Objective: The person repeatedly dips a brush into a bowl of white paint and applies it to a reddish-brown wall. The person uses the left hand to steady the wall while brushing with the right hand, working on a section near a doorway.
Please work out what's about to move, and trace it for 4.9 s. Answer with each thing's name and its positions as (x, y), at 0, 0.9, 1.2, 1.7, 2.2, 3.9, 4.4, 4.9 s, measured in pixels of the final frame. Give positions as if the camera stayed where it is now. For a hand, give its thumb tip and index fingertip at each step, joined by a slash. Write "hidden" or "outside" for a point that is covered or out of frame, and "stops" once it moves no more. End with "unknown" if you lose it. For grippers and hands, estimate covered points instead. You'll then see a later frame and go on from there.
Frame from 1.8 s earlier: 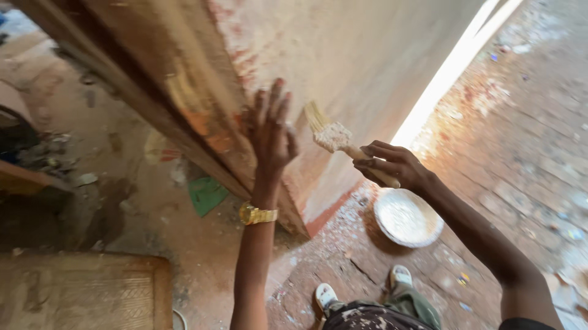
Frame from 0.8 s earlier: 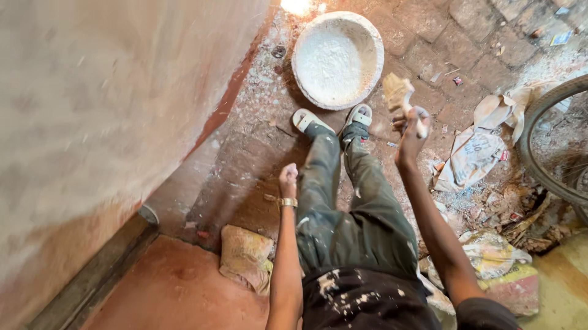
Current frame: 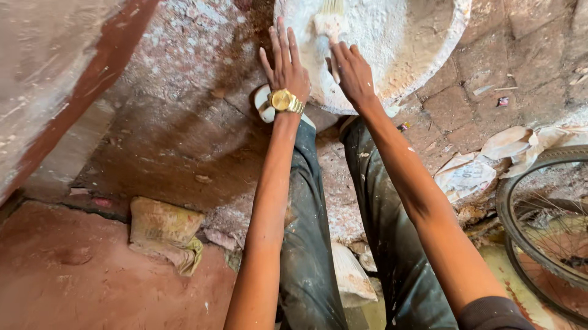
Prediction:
paint-covered brush with wooden handle: (331, 35) (321, 46) (311, 58) (334, 64) (342, 74) hidden (380, 54) (350, 50)
left hand: (301, 52)/outside (290, 80)/(291, 38) (282, 86)/(286, 46) (276, 89)/(285, 42) (283, 89)/(288, 46) (299, 67)/(304, 32) (292, 77)/(293, 46) (299, 89)/(291, 55)
right hand: (312, 39)/(319, 20) (308, 48)/(319, 34) (311, 77)/(312, 53) (339, 57)/(334, 50) (362, 46)/(342, 56) unknown

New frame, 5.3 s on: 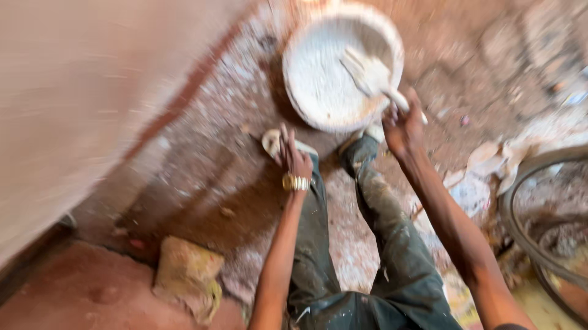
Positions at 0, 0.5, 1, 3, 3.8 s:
paint-covered brush with wooden handle: (379, 83) (341, 14) hidden hidden hidden
left hand: (301, 145)/(290, 117) (123, 219)/(60, 203) unknown
right hand: (415, 76)/(384, 79) (450, 90)/(366, 50) unknown

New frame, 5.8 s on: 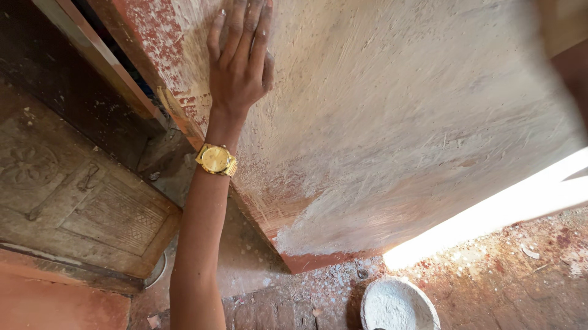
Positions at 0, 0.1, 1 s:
paint-covered brush with wooden handle: hidden (386, 80) (402, 39)
left hand: (259, 49)/(264, 6) (258, 49)/(265, 6) (272, 44)/(273, 14)
right hand: (506, 35)/(516, 6) (412, 115)/(398, 103) (425, 84)/(418, 69)

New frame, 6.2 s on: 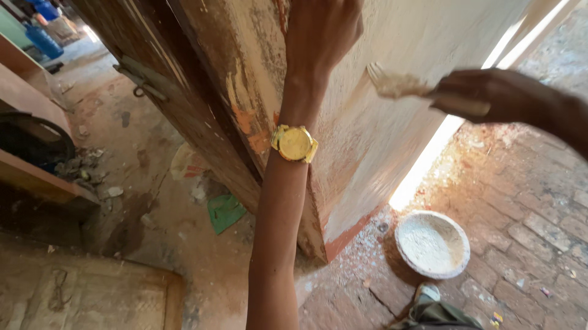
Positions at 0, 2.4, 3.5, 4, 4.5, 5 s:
paint-covered brush with wooden handle: (413, 89) outside (382, 98) outside (449, 108) (497, 240)
left hand: outside/(342, 3) outside outside outside (281, 73)/(274, 37) (423, 277)/(410, 249)
right hand: (447, 105)/(430, 103) (457, 14)/(459, 1) (423, 110)/(409, 108) outside (463, 130)/(464, 120) (502, 242)/(497, 242)

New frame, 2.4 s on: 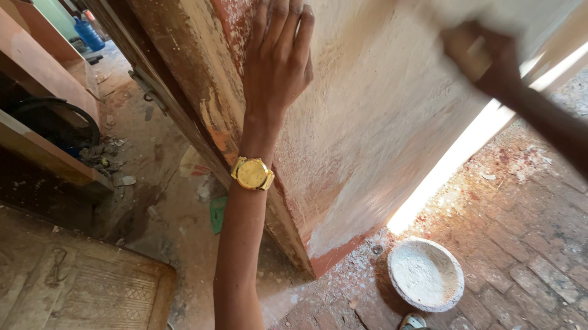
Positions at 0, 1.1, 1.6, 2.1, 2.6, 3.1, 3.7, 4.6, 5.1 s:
paint-covered brush with wooden handle: (430, 16) (363, 130) (526, 2) (438, 144) (486, 281) (442, 272) (417, 270) (415, 273) (441, 267)
left hand: (294, 33)/(303, 9) (290, 36)/(299, 8) (274, 33)/(289, 2) (259, 101)/(253, 70) (404, 308)/(395, 277) (412, 297)/(410, 277) (407, 283)/(400, 265) (397, 272)/(387, 254) (400, 284)/(382, 277)
right hand: (440, 58)/(441, 47) (402, 146)/(386, 142) (481, 24)/(474, 8) (449, 166)/(451, 158) (491, 284)/(486, 282) (433, 269)/(436, 260) (408, 270)/(410, 262) (410, 268)/(409, 262) (458, 263)/(449, 263)

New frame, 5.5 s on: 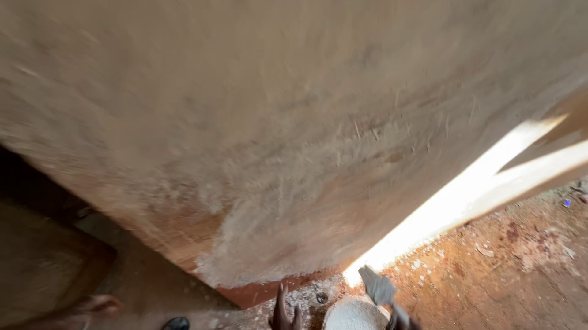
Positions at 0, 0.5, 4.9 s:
paint-covered brush with wooden handle: (384, 295) (352, 149) outside
left hand: (294, 299)/(277, 282) (227, 198)/(206, 163) unknown
right hand: (413, 290)/(401, 284) (394, 175)/(374, 165) outside

